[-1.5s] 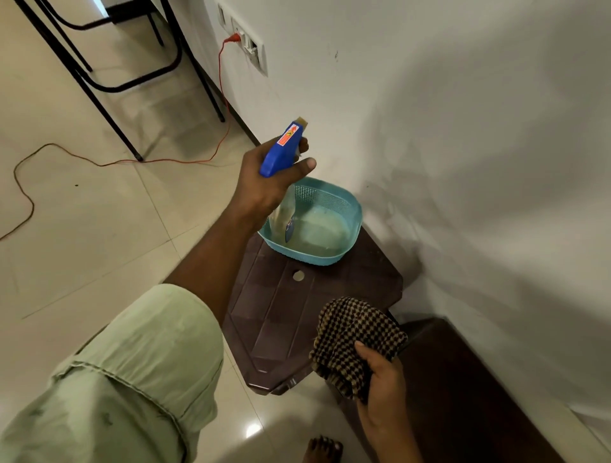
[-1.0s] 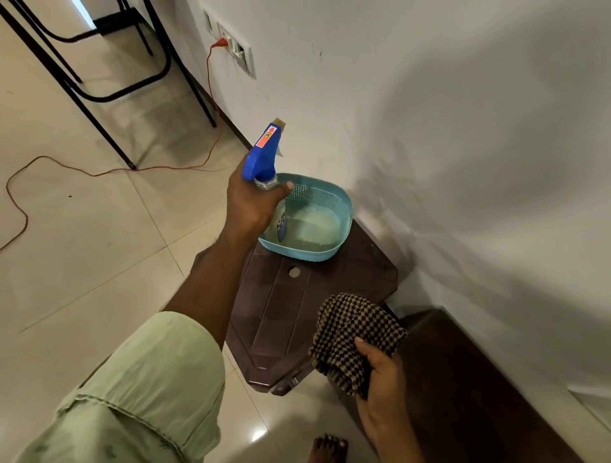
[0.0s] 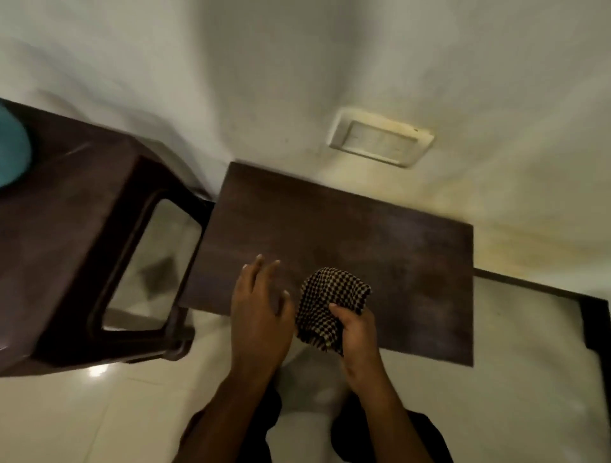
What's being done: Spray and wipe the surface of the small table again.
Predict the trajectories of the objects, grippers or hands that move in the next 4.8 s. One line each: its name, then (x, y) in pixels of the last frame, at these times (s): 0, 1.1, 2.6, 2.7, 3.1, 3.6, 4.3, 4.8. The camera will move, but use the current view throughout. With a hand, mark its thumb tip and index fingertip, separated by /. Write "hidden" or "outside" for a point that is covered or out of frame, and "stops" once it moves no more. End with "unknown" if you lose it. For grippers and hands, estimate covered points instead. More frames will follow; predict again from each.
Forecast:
brown checkered cloth: (328, 304) (475, 309) (447, 320) (448, 344) (451, 310) (456, 323) (432, 346) (412, 341)
left hand: (286, 291)/(278, 259) (380, 330)/(379, 322) (402, 331)/(390, 326) (401, 331)/(391, 324) (395, 331)/(391, 312) (401, 332)/(399, 306) (393, 325)/(395, 305) (390, 329)/(392, 308)
right hand: (330, 308)/(329, 294) (475, 322)/(479, 297) (446, 342)/(440, 311) (451, 367)/(442, 333) (447, 327)/(445, 300) (454, 343)/(448, 315) (428, 365)/(427, 330) (397, 367)/(394, 339)

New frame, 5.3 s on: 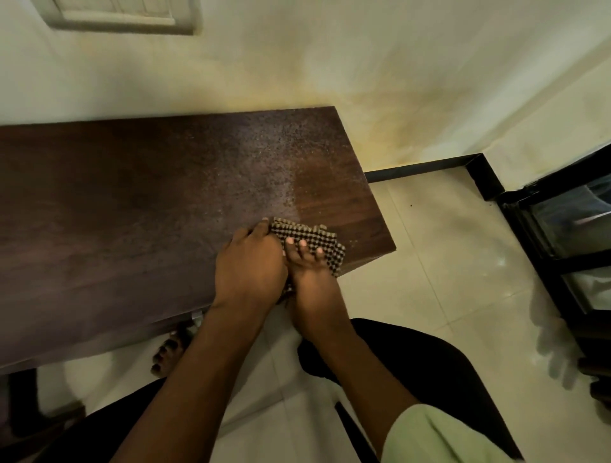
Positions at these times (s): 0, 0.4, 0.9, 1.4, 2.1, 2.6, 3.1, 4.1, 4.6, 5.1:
brown checkered cloth: (305, 248) (337, 241) (335, 239) (286, 242) (295, 213) (323, 231) (342, 219) (331, 126) (323, 118) (230, 127)
left hand: (275, 251)/(274, 230) (208, 280)/(215, 252) (210, 269)/(213, 255) (226, 261)/(224, 260) (275, 251)/(273, 247) (299, 245)/(298, 243) (316, 233)/(306, 205) (311, 236)/(305, 203) (307, 228)/(302, 196) (315, 223)/(307, 216)
right hand: (274, 285)/(280, 239) (326, 264)/(327, 226) (325, 262)/(321, 226) (291, 267)/(268, 227) (306, 236)/(277, 206) (335, 249)/(305, 223) (362, 238)/(333, 212) (333, 141)/(324, 124) (319, 127)/(316, 114) (236, 146)/(220, 120)

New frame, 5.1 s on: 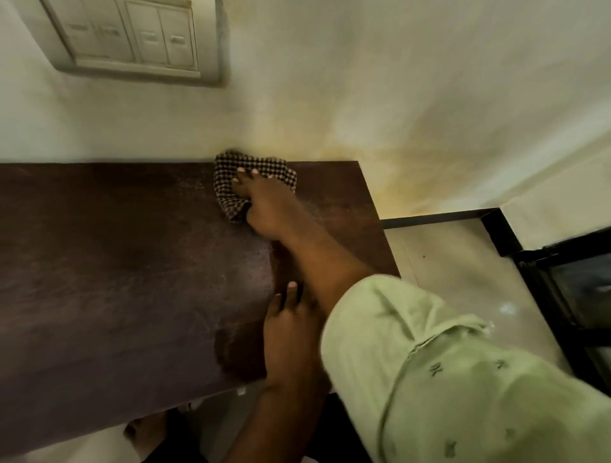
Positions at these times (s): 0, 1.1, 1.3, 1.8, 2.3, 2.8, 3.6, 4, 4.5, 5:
brown checkered cloth: (248, 180) (302, 214) (265, 227) (284, 183) (278, 179) (269, 193) (258, 198) (279, 306) (244, 285) (210, 361)
left hand: (335, 304)/(325, 289) (346, 316)/(326, 279) (337, 311)/(325, 286) (347, 321)/(325, 276) (343, 334)/(326, 288) (338, 331)/(326, 290) (281, 385)/(282, 350) (270, 415)/(265, 386) (160, 429)/(165, 375) (77, 424)/(76, 393)
right hand: (252, 201)/(239, 172) (302, 239)/(284, 206) (284, 251)/(251, 224) (274, 198)/(272, 183) (279, 196)/(269, 177) (290, 218)/(257, 187) (276, 221)/(243, 193) (301, 338)/(259, 295) (267, 320)/(227, 268) (193, 406)/(187, 339)

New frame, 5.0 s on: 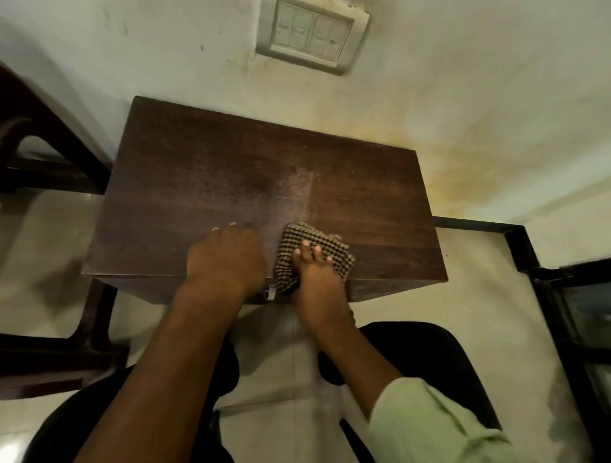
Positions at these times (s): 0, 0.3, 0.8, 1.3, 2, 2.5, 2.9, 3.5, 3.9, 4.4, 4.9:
brown checkered cloth: (309, 253) (312, 253) (269, 253) (292, 214) (280, 228) (301, 171) (322, 255) (276, 256) (293, 245) (266, 239) (128, 224)
left hand: (257, 249)/(247, 240) (236, 282)/(226, 254) (242, 285)/(231, 264) (236, 270)/(227, 266) (235, 259)/(229, 247) (231, 255)/(227, 246) (239, 272)/(234, 257) (238, 263)/(231, 261) (243, 272)/(234, 251) (110, 279)/(99, 246) (96, 264)/(96, 254)
right hand: (296, 278)/(295, 237) (311, 279)/(300, 241) (269, 280)/(252, 240) (298, 240)/(277, 206) (297, 254)/(264, 218) (301, 191)/(290, 165) (328, 283)/(313, 252) (267, 294)/(261, 268) (276, 268)/(276, 230) (262, 269)/(254, 224) (112, 255)/(98, 217)

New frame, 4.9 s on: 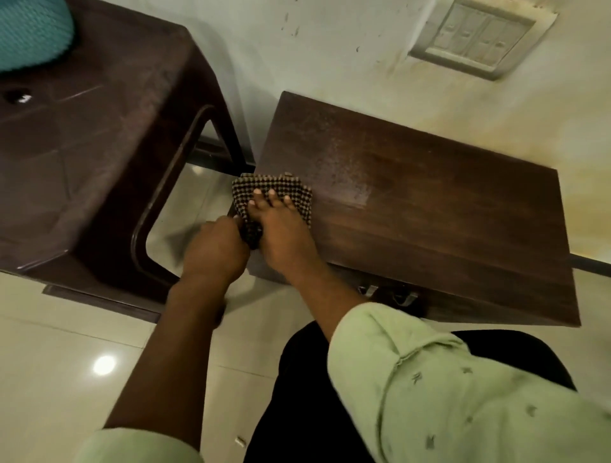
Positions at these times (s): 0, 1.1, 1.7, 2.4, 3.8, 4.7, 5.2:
brown checkered cloth: (269, 202) (275, 219) (303, 211) (348, 174) (436, 161) (280, 137) (295, 133)
left hand: (245, 232)/(243, 223) (239, 225)/(244, 211) (265, 225)/(259, 200) (310, 250)/(273, 205) (311, 252)/(287, 178) (309, 248)/(292, 188) (311, 242)/(295, 184)
right hand: (255, 226)/(248, 193) (273, 254)/(251, 214) (307, 236)/(286, 202) (348, 197)/(333, 161) (420, 164)/(425, 159) (313, 150)/(274, 135) (331, 152)/(290, 134)

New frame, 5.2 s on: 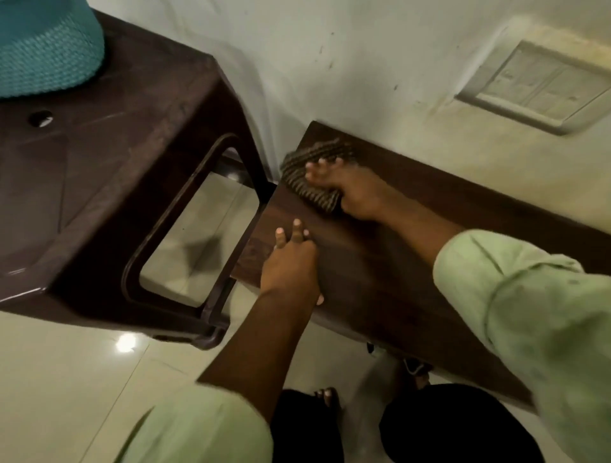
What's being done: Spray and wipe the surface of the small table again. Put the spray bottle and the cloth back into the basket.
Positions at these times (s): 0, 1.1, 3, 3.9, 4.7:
brown checkered cloth: (316, 171) (426, 223) (484, 312) (565, 68) outside
left hand: (313, 297)/(307, 228) (309, 304)/(302, 235) (360, 308)/(341, 306) unknown
right hand: (353, 195)/(311, 171) (442, 257)/(416, 219) (480, 329)/(467, 311) outside/(548, 46) outside

